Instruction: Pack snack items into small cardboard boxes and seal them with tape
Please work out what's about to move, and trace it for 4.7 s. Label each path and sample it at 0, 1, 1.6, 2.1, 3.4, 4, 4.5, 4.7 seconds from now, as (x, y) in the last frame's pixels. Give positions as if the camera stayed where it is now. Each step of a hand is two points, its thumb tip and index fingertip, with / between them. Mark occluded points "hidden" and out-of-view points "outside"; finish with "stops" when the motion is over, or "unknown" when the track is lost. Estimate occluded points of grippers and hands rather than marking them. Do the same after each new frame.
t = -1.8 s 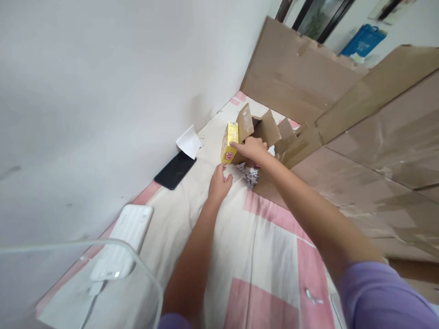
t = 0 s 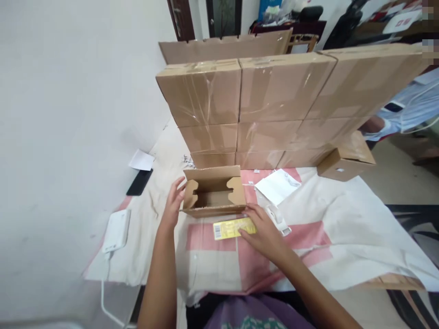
yellow snack box: (234, 228) (220, 198) (242, 211) (206, 209) (225, 173) (225, 196) (224, 206) (224, 208)
small cardboard box: (213, 192) (224, 228) (225, 218) (241, 199) (227, 209) (221, 209) (222, 204) (220, 203)
left hand: (182, 189)/(182, 178) (206, 223)/(203, 210) (194, 224)/(189, 212) (197, 219)/(196, 212) (193, 214)/(190, 205) (191, 215)/(188, 207) stops
right hand: (243, 229)/(243, 213) (241, 216)/(234, 202) (272, 215)/(259, 202) (225, 211)/(217, 199) (245, 187)/(237, 168) (245, 200)/(238, 187) (239, 201)/(235, 195) (237, 205)/(231, 198)

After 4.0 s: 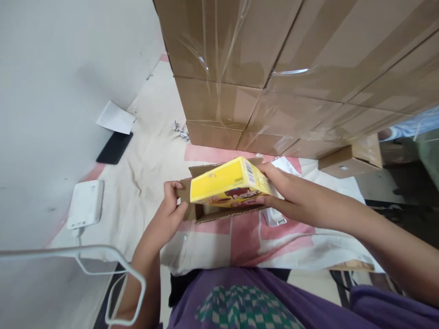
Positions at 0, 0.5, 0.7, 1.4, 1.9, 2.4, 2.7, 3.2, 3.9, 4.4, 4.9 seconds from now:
yellow snack box: (232, 186) (223, 193) (221, 194) (230, 184) stops
small cardboard box: (221, 196) (223, 192) (220, 191) (221, 189) (236, 197) (237, 200) (234, 190) (233, 185) (231, 183) (232, 187) (236, 184)
left hand: (185, 201)/(182, 191) (184, 204)/(183, 192) (184, 204)/(183, 191) (189, 198)/(183, 172) (220, 188)/(201, 162) (211, 185)/(207, 172) (195, 183)/(211, 179) (233, 201)/(237, 185) (235, 201)/(238, 185) (237, 205)/(237, 187) (236, 204)/(244, 187)
right hand: (259, 196)/(250, 177) (245, 192)/(239, 184) (240, 195)/(233, 186) (266, 177)/(255, 171) (261, 191)/(257, 192) (269, 207)/(265, 184) (261, 192)/(273, 175) (302, 206)/(288, 210) (345, 276)/(339, 270) (311, 259)/(310, 264) (294, 223)/(288, 226)

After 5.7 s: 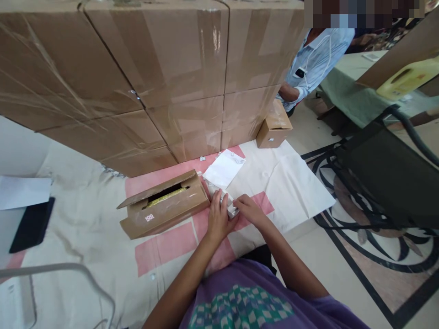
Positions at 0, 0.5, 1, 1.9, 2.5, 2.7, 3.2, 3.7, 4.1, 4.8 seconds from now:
left hand: (237, 212)/(229, 195) (238, 210)/(224, 192) (240, 212)/(222, 191) (238, 212)/(222, 192) (237, 210)/(224, 193) (237, 211)/(224, 192) (234, 235)/(231, 213) (187, 249)/(192, 247) (136, 209)/(143, 189) (159, 189)/(162, 181)
right hand: (233, 201)/(236, 210) (232, 203)/(236, 209) (237, 213)/(246, 223) (237, 212)/(243, 222) (238, 212)/(241, 221) (237, 213)/(240, 221) (234, 227)/(240, 236) (205, 235)/(208, 220) (174, 196)/(165, 179) (179, 198)/(171, 183)

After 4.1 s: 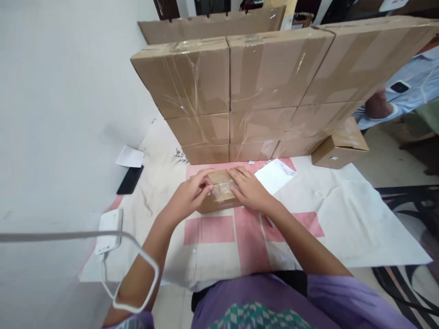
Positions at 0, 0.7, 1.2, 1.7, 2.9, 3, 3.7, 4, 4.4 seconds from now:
small cardboard box: (219, 191) (218, 190) (219, 190) (218, 190) (212, 190) (210, 190) (212, 194) (208, 197) (209, 201)
small white sticker: hidden hidden hidden hidden (258, 197) (254, 198) (238, 204) (230, 207) (233, 214)
left hand: (210, 186)/(215, 172) (219, 177)/(219, 172) (215, 175)/(216, 172) (216, 175)/(216, 173) (210, 175)/(209, 174) (207, 176)/(207, 174) (204, 177)/(203, 178) (201, 174)/(199, 178) (205, 176)/(203, 180)
right hand: (232, 186)/(227, 171) (235, 189)/(230, 175) (300, 178)/(294, 173) (287, 166)/(284, 164) (259, 194)/(257, 199) (255, 195)/(253, 200) (238, 205)/(238, 189) (229, 209)/(236, 194) (232, 219)/(238, 199)

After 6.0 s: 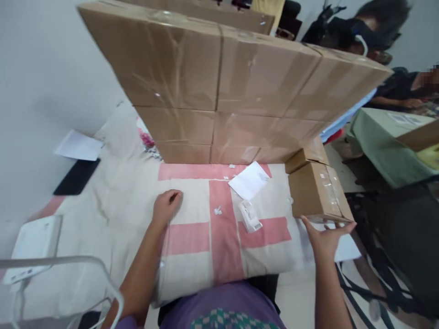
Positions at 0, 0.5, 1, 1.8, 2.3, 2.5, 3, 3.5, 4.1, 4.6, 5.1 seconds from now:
small cardboard box: hidden (110, 110) (150, 110) (99, 77) (72, 131) (157, 193) (195, 209) (202, 208) (206, 204) (203, 205) (225, 209)
pink and white wipes pack: (145, 133) (145, 133) (143, 130) (102, 118) (77, 205) (164, 242) (189, 248) (187, 248) (185, 262) (155, 305) (191, 201)
left hand: (180, 196)/(181, 195) (129, 148)/(126, 146) (137, 144)/(138, 146) (94, 136)/(103, 141) (110, 246)/(105, 241) (175, 281)/(175, 269) (187, 267)/(191, 241) (183, 260)/(192, 233) (177, 270)/(179, 250) (128, 304)/(121, 272) (193, 211)/(189, 186)
right hand: (303, 216)/(357, 222) (151, 168)/(157, 150) (131, 125)/(149, 107) (102, 113)/(98, 92) (101, 192)/(72, 164) (180, 226)/(161, 201) (209, 223)/(197, 223) (216, 226)/(207, 226) (217, 233)/(210, 229) (216, 236)/(205, 207) (233, 217)/(243, 210)

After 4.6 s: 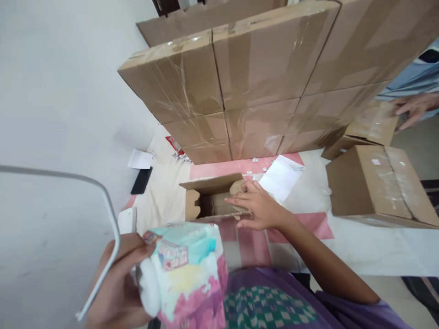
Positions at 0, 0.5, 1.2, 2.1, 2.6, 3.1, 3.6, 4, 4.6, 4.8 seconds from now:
small cardboard box: (216, 199) (235, 203) (231, 209) (225, 199) stops
pink and white wipes pack: (185, 274) (215, 197) (210, 203) (231, 200) stops
left hand: (166, 268)/(157, 244) (209, 205)/(202, 183) (203, 210)/(198, 190) (219, 208)/(225, 190) (219, 205)/(227, 189) (219, 212)/(223, 195) (220, 210)/(217, 203) (224, 205)/(220, 196) (233, 203)/(224, 202) (232, 202)/(225, 202)
right hand: (234, 228)/(225, 201) (253, 212)/(263, 204) (252, 225)/(253, 231) (249, 219)/(249, 223) (251, 215)/(248, 219) (250, 218)/(250, 221) (250, 216)/(250, 219) (249, 212)/(250, 215) (247, 216)/(256, 224) (250, 214)/(251, 218)

